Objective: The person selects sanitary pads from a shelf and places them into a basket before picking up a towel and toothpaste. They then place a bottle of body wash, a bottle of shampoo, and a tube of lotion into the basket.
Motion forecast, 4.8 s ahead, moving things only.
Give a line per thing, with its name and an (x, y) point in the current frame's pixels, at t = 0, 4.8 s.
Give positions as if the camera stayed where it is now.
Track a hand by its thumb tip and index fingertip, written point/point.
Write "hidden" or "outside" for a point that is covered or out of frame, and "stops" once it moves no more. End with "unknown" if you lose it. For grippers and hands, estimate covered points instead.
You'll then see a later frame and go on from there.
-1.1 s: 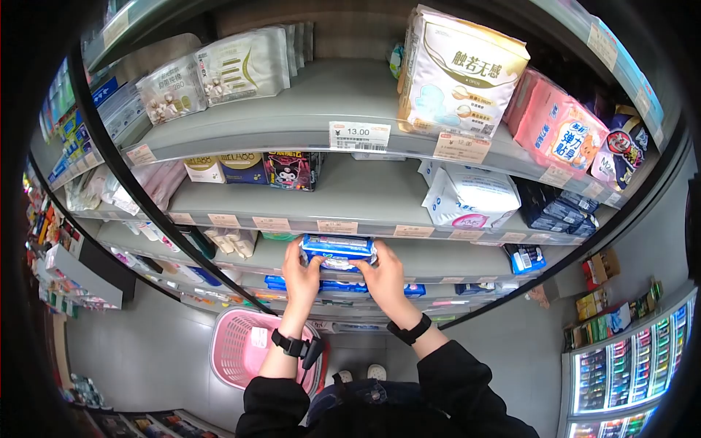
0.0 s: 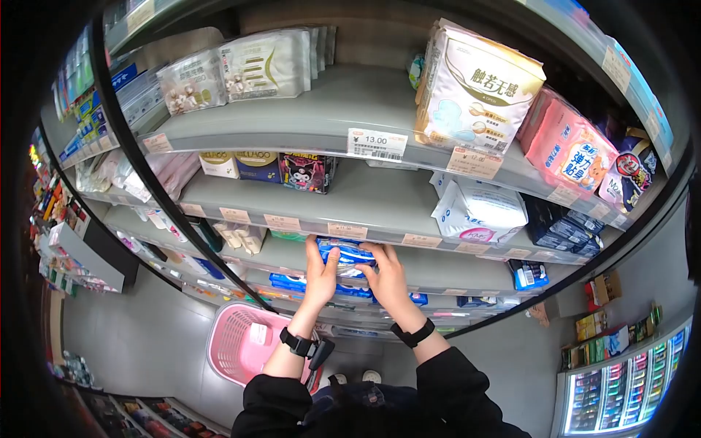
left hand: (335, 249)/(316, 231) (168, 432)/(170, 428)
right hand: (359, 266)/(365, 247) outside

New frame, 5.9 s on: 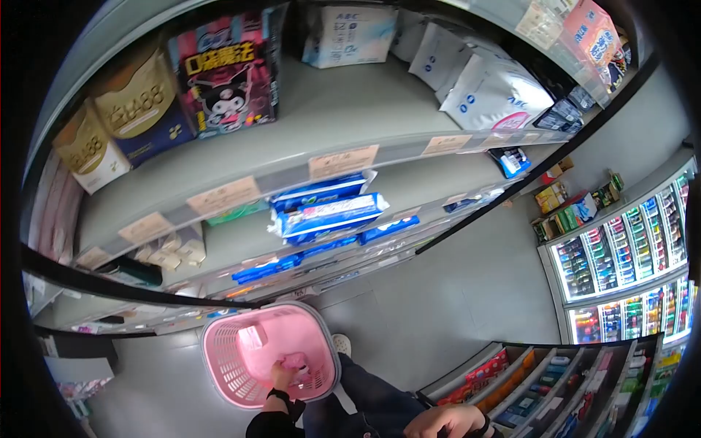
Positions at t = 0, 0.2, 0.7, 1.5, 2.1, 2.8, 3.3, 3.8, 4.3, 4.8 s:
bright pink patterned sanitary pad pack: (296, 369) (290, 365) (287, 408) outside outside outside (233, 407) (204, 265) (203, 251) (216, 238)
left hand: (299, 368)/(283, 359) (292, 370)/(280, 360) (284, 437)/(270, 406) outside/(244, 431) outside/(219, 433) outside/(197, 424) outside/(181, 400) (225, 437)/(209, 417) (225, 437)/(209, 418) (224, 428)/(214, 413)
right hand: outside outside (306, 409)/(310, 384) outside outside outside/(244, 428) (251, 427)/(249, 388) (220, 302)/(220, 286) (236, 269)/(194, 247) (196, 287)/(204, 271)

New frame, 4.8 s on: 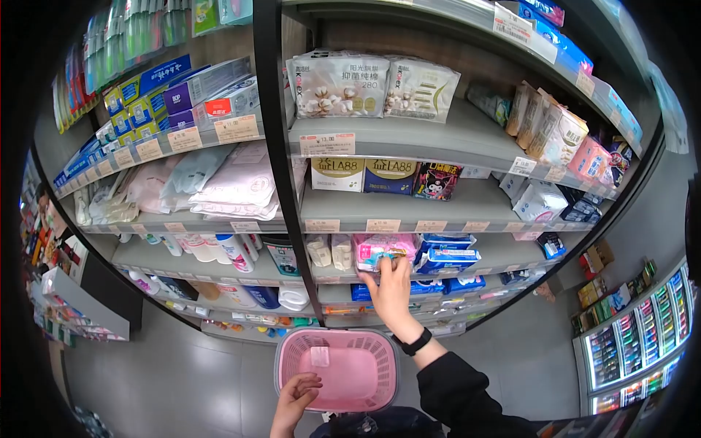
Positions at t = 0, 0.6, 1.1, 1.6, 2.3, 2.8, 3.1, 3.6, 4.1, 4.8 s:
small pale pink pad pack: (320, 356) (320, 356) (320, 356) (320, 356) (318, 353) (384, 377) (447, 412) (490, 425) (483, 428) (429, 430)
left hand: (316, 393)/(315, 377) (311, 390)/(310, 375) (305, 382)/(308, 369) (316, 367)/(314, 354) (329, 366)/(328, 355) (364, 381)/(369, 371) (418, 412)/(426, 390) (475, 424)/(467, 400) outside/(467, 405) outside/(417, 411)
right hand: (365, 275)/(381, 265) (388, 281)/(397, 269) (386, 286)/(390, 266) (421, 406)/(423, 399) outside (448, 414)/(457, 399) (454, 434)/(466, 397) (488, 435)/(498, 410) outside/(502, 404) (441, 430)/(425, 413)

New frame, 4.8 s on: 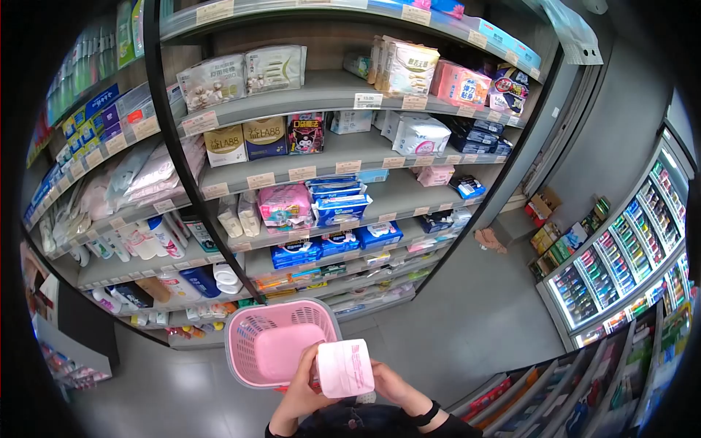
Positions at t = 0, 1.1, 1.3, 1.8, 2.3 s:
small pale pink pad pack: (344, 368) (396, 291) (444, 240) (459, 183) (456, 178)
left hand: (344, 394)/(322, 345) (371, 334)/(356, 300) (390, 312)/(387, 291) (399, 309)/(396, 295) (393, 310)/(385, 296)
right hand: (364, 371)/(344, 355) (399, 308)/(399, 288) (446, 255)/(454, 237) (458, 196)/(464, 179) (444, 191)/(457, 177)

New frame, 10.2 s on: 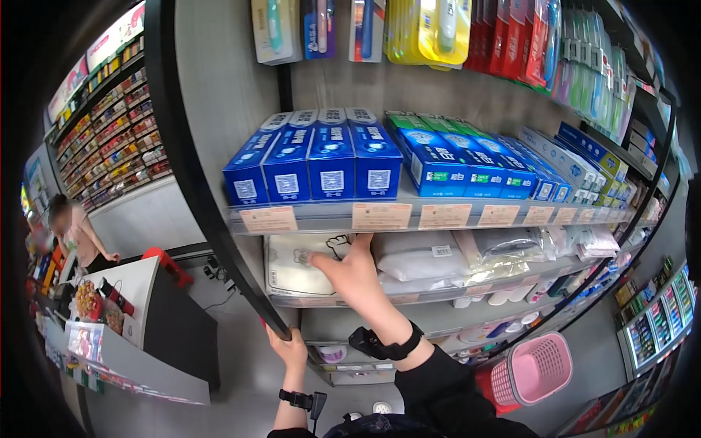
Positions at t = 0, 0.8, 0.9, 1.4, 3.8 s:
right hand: (314, 255)/(352, 215) (309, 250)/(328, 225) stops

